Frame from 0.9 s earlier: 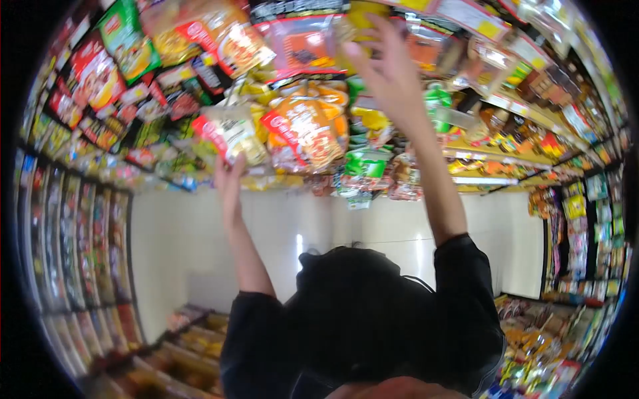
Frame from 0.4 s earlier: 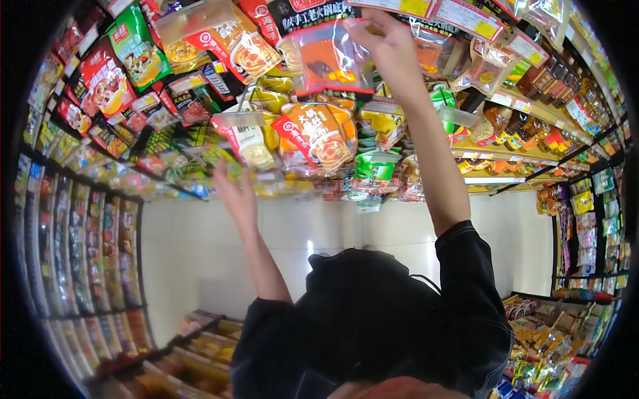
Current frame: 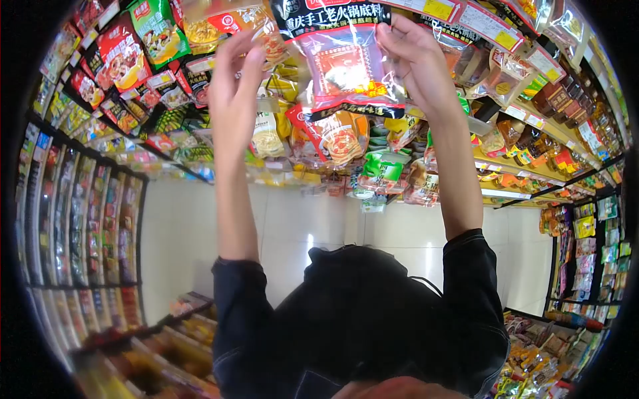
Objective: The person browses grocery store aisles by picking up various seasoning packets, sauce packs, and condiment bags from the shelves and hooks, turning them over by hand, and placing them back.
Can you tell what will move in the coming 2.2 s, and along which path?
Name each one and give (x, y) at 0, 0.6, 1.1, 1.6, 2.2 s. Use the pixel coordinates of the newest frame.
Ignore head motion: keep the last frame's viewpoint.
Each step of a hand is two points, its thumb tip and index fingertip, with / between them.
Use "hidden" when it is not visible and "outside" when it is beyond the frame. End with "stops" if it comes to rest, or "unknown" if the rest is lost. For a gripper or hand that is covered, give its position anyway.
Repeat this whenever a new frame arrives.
red and black hot pot base packet: (344, 57) (424, 105) (465, 79) (474, 83) (468, 75)
left hand: (259, 50)/(260, 42) (422, 54)/(416, 43) (464, 23)/(454, 5) (467, 27)/(462, 12) (464, 18)/(461, 7)
right hand: (380, 27)/(370, 31) (453, 84)/(446, 85) (497, 69)/(488, 70) (502, 76)/(491, 78) (490, 75)/(481, 74)

